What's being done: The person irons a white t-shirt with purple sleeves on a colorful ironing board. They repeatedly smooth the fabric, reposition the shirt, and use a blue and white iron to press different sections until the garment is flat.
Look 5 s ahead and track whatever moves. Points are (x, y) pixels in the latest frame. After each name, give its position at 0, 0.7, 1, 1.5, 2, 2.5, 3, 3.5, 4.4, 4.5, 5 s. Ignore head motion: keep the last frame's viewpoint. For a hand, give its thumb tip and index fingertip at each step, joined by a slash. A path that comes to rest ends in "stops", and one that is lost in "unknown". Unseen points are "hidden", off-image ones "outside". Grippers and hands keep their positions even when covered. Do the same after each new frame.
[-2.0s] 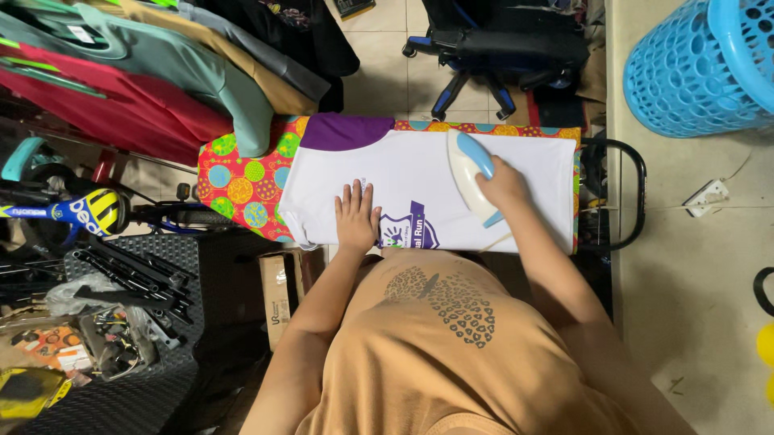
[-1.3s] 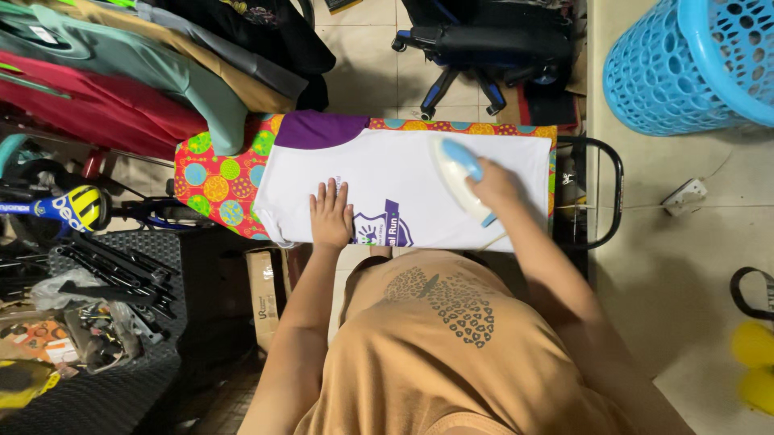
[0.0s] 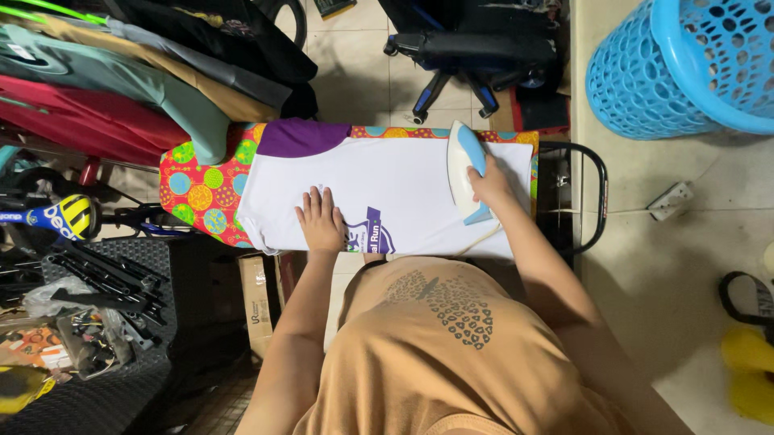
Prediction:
blue and white iron: (467, 172) (454, 223) (489, 207) (511, 217) (498, 173) (529, 189) (536, 205) (532, 171) (510, 156) (508, 169) (461, 166)
left hand: (335, 209)/(325, 188) (364, 209)/(359, 186) (375, 205)/(368, 184) (398, 205)/(392, 182) stops
right hand: (468, 170)/(479, 158) (464, 231)/(462, 211) (489, 211)/(494, 193) (516, 221)/(524, 205) (499, 168)/(511, 154) (531, 186)/(538, 186) (537, 204)/(545, 206) (534, 165)/(541, 167) (509, 154)/(516, 147) (509, 169)/(514, 154) (464, 170)/(463, 154)

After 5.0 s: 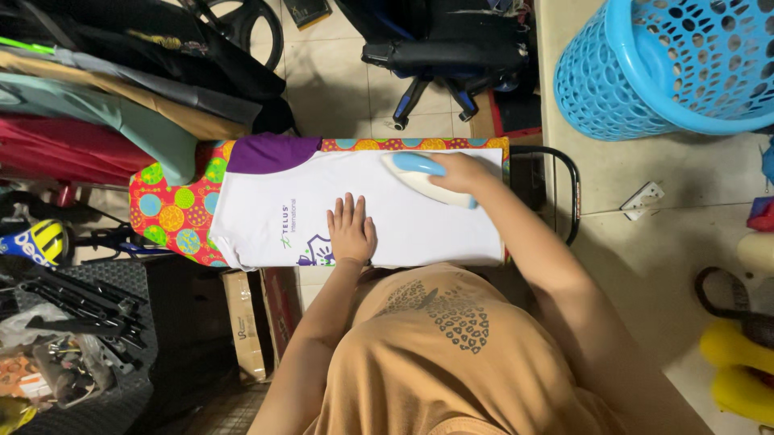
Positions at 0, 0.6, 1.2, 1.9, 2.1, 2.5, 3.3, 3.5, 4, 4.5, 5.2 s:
blue and white iron: (427, 176) (434, 174) (511, 186) (533, 189) (551, 182) stops
white t-shirt with purple sleeves: (360, 204) (360, 204) (360, 204) (360, 204) (358, 206) (368, 207) (377, 190) (376, 190) (377, 194) stops
left hand: (368, 220)/(361, 198) (367, 222)/(359, 199) (365, 220)/(358, 197) (332, 218)/(322, 198) (272, 221)/(253, 210) (249, 225)/(221, 228) (222, 131)/(227, 130) (230, 131)/(231, 134) (229, 136)/(228, 140) (260, 201)/(241, 213) (249, 244)/(230, 239)
right hand: (431, 181)/(430, 164) (440, 177)/(439, 156) (518, 184)/(521, 177) (534, 192)/(554, 174) (478, 212)/(497, 191) (480, 209)/(501, 195) (516, 120)/(519, 114) (497, 114)/(507, 104) (508, 119)/(522, 106) (493, 177)/(518, 154) (499, 238)/(515, 221)

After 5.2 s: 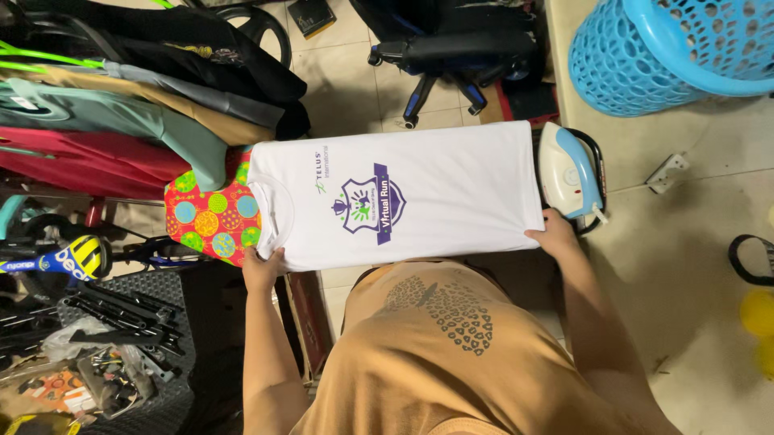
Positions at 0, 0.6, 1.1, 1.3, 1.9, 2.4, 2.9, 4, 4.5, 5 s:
blue and white iron: (568, 172) (561, 170) (494, 191) (399, 204) (290, 187) (252, 174) (268, 174) (264, 174) (249, 159) (293, 208)
white t-shirt with purple sleeves: (394, 197) (385, 191) (385, 191) (385, 191) (397, 187) (398, 186) (402, 184) (396, 183) stops
left hand: (282, 248)/(263, 244) (384, 224)/(368, 206) (329, 235)/(309, 221) (300, 242)/(279, 230) (263, 233)/(244, 238) (252, 239)/(242, 239) (256, 241)/(251, 242) (252, 243)/(244, 243) stops
right hand: (525, 232)/(540, 213) (564, 174)/(591, 153) (495, 191)/(496, 179) (397, 199)/(405, 182) (276, 184)/(292, 174) (238, 171)/(252, 159) (256, 170)/(271, 159) (250, 170)/(265, 157) (231, 151)/(249, 142) (281, 209)/(296, 196)

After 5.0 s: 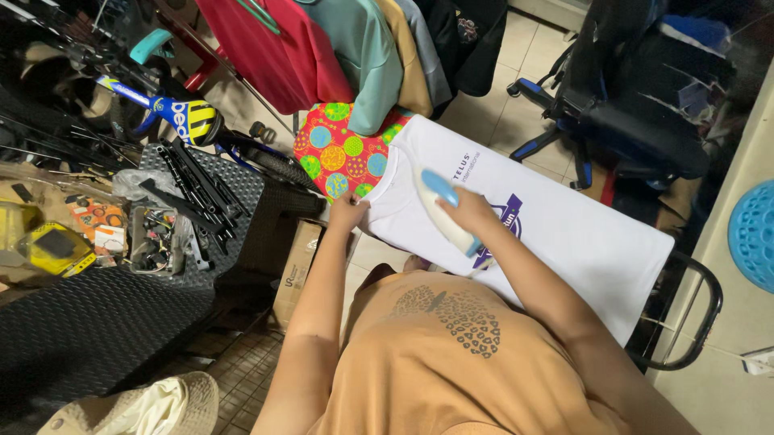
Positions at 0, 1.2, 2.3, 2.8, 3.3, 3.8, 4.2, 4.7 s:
blue and white iron: (445, 208) (434, 194) (492, 193) (567, 265) (528, 285) (619, 313) (552, 301) (650, 319)
left hand: (368, 203)/(358, 203) (358, 200)/(352, 203) (415, 226)/(415, 202) (415, 229)/(417, 206) (489, 248)/(490, 225) (494, 252)/(497, 228) stops
right hand: (437, 203)/(450, 198) (424, 184)/(440, 180) (491, 183)/(506, 183) (571, 255)/(583, 260) (531, 293)/(540, 288) (620, 303)/(633, 305) (552, 304)/(561, 294) (659, 312)/(662, 321)

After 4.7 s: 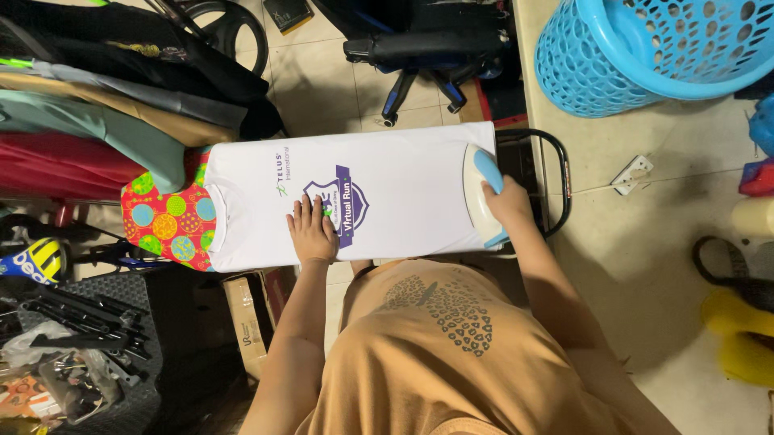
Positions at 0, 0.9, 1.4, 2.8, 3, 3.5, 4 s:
blue and white iron: (485, 193) (488, 200) (461, 210) (452, 175) (493, 162) (402, 166) (340, 166)
right hand: (484, 184)/(497, 188) (486, 190)/(498, 197) (458, 206)/(466, 188) (450, 162)/(466, 160) (491, 148)/(501, 154) (395, 166)/(402, 155) (335, 170)/(343, 157)

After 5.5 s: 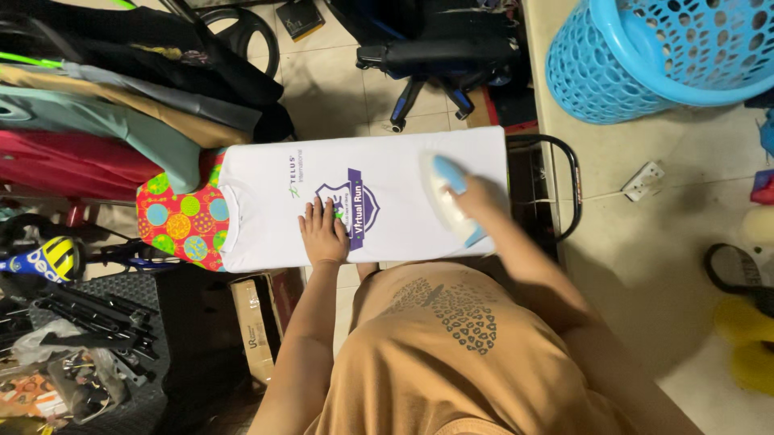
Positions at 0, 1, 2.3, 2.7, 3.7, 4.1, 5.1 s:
blue and white iron: (451, 197) (534, 177) (555, 168) stops
white t-shirt with purple sleeves: (365, 199) (365, 199) (377, 201) (380, 196) (376, 185) stops
left hand: (337, 221)/(329, 199) (338, 222)/(329, 201) (262, 238)/(246, 246) (240, 190)/(242, 188) (249, 172)/(241, 179) (249, 171)/(225, 172) (350, 245)/(356, 239)
right hand: (443, 190)/(461, 188) (535, 168)/(546, 170) (496, 189)/(513, 190) (523, 141)/(522, 138) (496, 122)/(509, 112) (500, 125)/(515, 118) (509, 204)/(514, 196)

